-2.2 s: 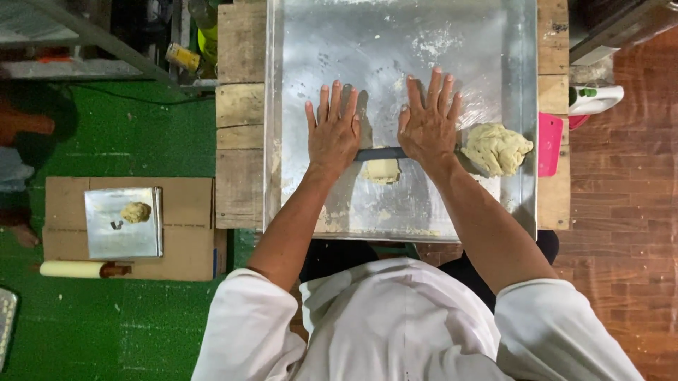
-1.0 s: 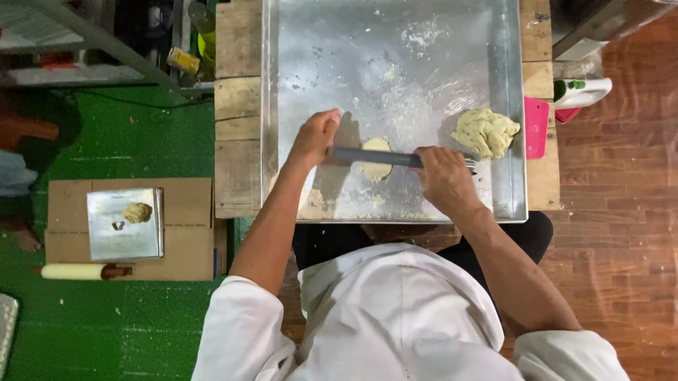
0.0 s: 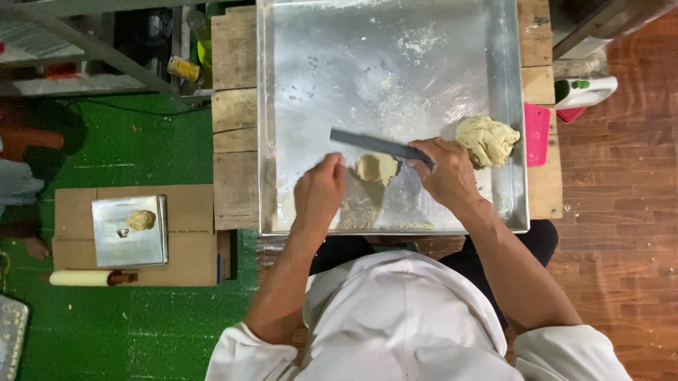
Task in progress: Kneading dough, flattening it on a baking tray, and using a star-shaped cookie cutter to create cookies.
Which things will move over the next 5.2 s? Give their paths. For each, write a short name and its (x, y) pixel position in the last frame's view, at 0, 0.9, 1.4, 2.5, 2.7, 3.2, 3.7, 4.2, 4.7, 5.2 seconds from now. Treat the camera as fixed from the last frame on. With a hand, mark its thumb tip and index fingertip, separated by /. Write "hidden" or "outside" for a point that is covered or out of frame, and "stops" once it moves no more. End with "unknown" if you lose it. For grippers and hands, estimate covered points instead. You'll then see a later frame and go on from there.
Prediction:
dark gray pipe rolling pin: (394, 149) (385, 170) (384, 157) (387, 172) (391, 175) (389, 170) (385, 150) (388, 164) (392, 178) (388, 160)
left hand: (343, 165)/(342, 162) (350, 164)/(342, 148) (343, 144)/(346, 120) (353, 169)/(348, 147) (355, 173)/(350, 152) (352, 161)/(346, 138) (342, 121)/(339, 93) (348, 152)/(343, 127) (356, 175)/(349, 152) (347, 138)/(342, 108)
right hand: (409, 160)/(409, 145) (397, 153)/(395, 122) (397, 132)/(391, 97) (400, 156)/(400, 127) (402, 161)/(400, 133) (399, 150)/(399, 121) (395, 112)/(394, 81) (398, 143)/(397, 112) (403, 163)/(404, 137) (396, 122)/(400, 96)

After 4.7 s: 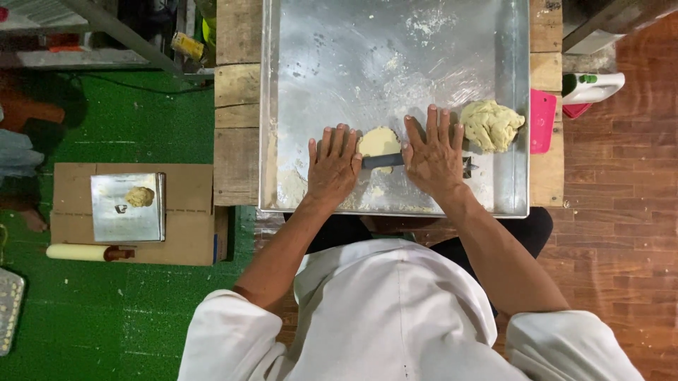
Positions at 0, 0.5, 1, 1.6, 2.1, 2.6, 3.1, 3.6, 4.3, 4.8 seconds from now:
dark gray pipe rolling pin: (394, 160) (391, 141) (391, 141) (394, 156) (392, 132) (395, 159) (404, 153) (437, 151) (423, 134) (416, 123)
left hand: (358, 155)/(352, 132) (350, 117)/(347, 86) (353, 122)/(348, 95) (357, 148)/(353, 125) (353, 95)/(347, 68) (358, 149)/(352, 123) (337, 104)/(340, 96) (385, 136)/(382, 132) (381, 132)/(380, 133) (354, 129)/(352, 118)
right hand: (407, 144)/(408, 118) (402, 102)/(407, 75) (394, 105)/(406, 84) (404, 136)/(410, 112) (400, 89)/(408, 59) (403, 140)/(409, 115) (424, 168)/(423, 149) (430, 178)/(435, 179) (402, 149)/(408, 153) (409, 145)/(423, 142)

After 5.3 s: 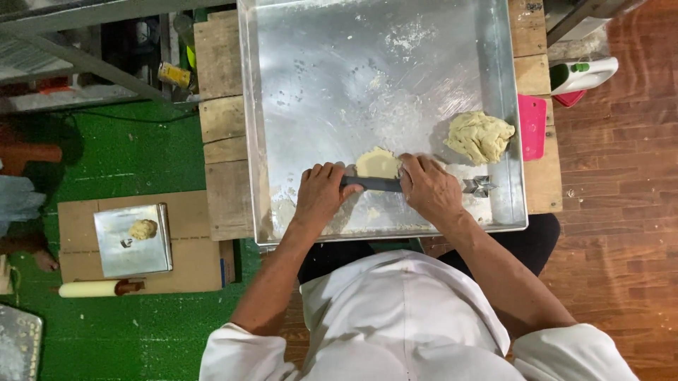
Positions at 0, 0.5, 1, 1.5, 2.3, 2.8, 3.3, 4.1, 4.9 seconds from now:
dark gray pipe rolling pin: (396, 185) (394, 170) (390, 165) (389, 189) (401, 212) stops
metal star-shaped cookie cutter: (480, 186) (480, 186) (480, 186) (480, 186) (478, 185) (396, 167) (372, 159) stops
left hand: (361, 188)/(342, 174) (353, 154)/(348, 131) (352, 141)/(348, 115) (354, 192)/(348, 165) (368, 185)/(364, 154) (370, 173)/(365, 150) (363, 169)/(366, 163) (367, 165)/(365, 156) (362, 167)/(361, 165)
right hand: (402, 170)/(403, 162) (407, 141)/(402, 108) (398, 131)/(400, 98) (395, 182)/(404, 148) (477, 195)/(483, 180) (398, 182)/(403, 156) (372, 172)/(384, 143) (379, 165)/(387, 145) (369, 171)/(385, 141)

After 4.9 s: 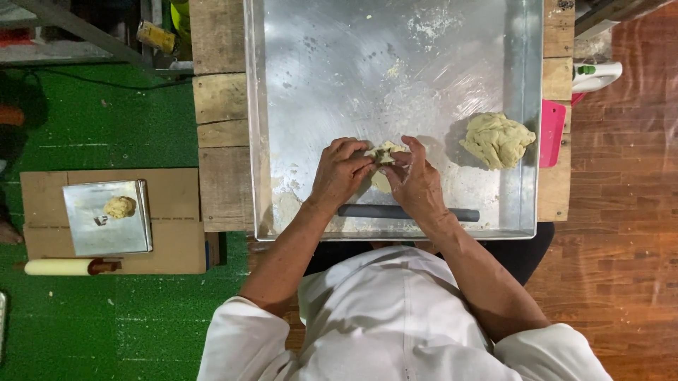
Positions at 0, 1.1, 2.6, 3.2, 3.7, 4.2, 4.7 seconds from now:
dark gray pipe rolling pin: (409, 213) (404, 203) (397, 162) (396, 158) (396, 149) (398, 162) (407, 199)
left hand: (373, 163)/(372, 161) (356, 208)/(353, 197) (350, 164)/(354, 153) (353, 164)/(355, 150) (350, 147)/(353, 137) (351, 168)/(357, 155) (372, 200)/(370, 190)
right hand: (382, 169)/(403, 138) (425, 211)/(422, 198) (416, 168)/(419, 162) (416, 162)/(417, 154) (423, 155)/(416, 148) (417, 171)/(417, 160) (422, 193)/(417, 187)

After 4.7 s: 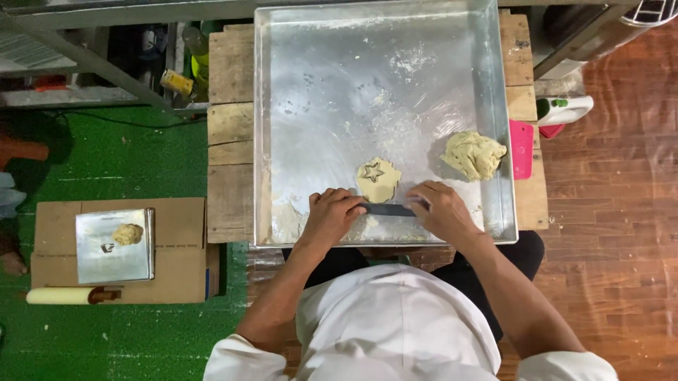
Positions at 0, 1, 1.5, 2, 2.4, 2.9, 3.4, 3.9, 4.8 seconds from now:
dark gray pipe rolling pin: (397, 211) (393, 207) (390, 208) (390, 207) (390, 207) (391, 207) (394, 199) (394, 179) (394, 175)
metal star-shaped cookie cutter: (372, 171) (376, 167) (394, 178) (390, 181) stops
left hand: (364, 210)/(363, 202) (362, 195)/(360, 191) (359, 195)/(359, 192) (361, 196)/(361, 190) (360, 195)/(361, 189) (364, 205)/(362, 196) (362, 206)/(361, 194) (361, 186)/(359, 179) (363, 180)/(353, 177)
right hand: (409, 202)/(405, 197) (387, 163)/(383, 166) (402, 184)/(399, 184) (394, 184)/(392, 183) (391, 186)/(389, 183) (410, 193)/(407, 188) (416, 205)/(413, 193) (415, 179)/(414, 174) (416, 181)/(414, 172)

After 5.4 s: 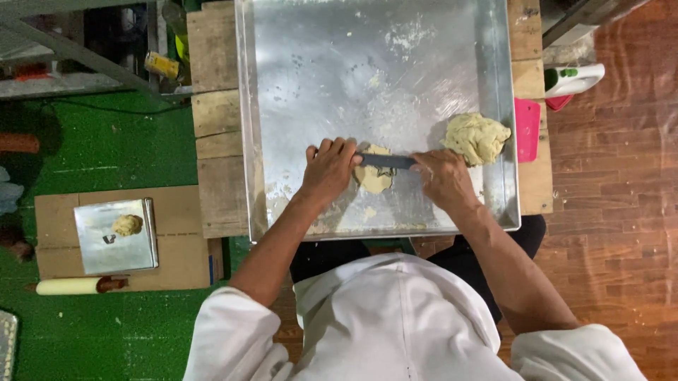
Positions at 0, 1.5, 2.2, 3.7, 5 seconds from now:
dark gray pipe rolling pin: (393, 162) (391, 201) (396, 200) (391, 205) (390, 205)
metal star-shaped cookie cutter: (385, 169) (383, 168) (406, 165) (373, 184) (375, 182)
left hand: (361, 158)/(350, 154) (365, 207)/(361, 206) (363, 207)/(361, 205) (364, 197)/(363, 180) (354, 223)/(352, 207)
right hand: (419, 164)/(409, 159) (389, 178)/(390, 164) (411, 180)/(412, 163) (385, 194)/(384, 177) (399, 210)/(404, 190)

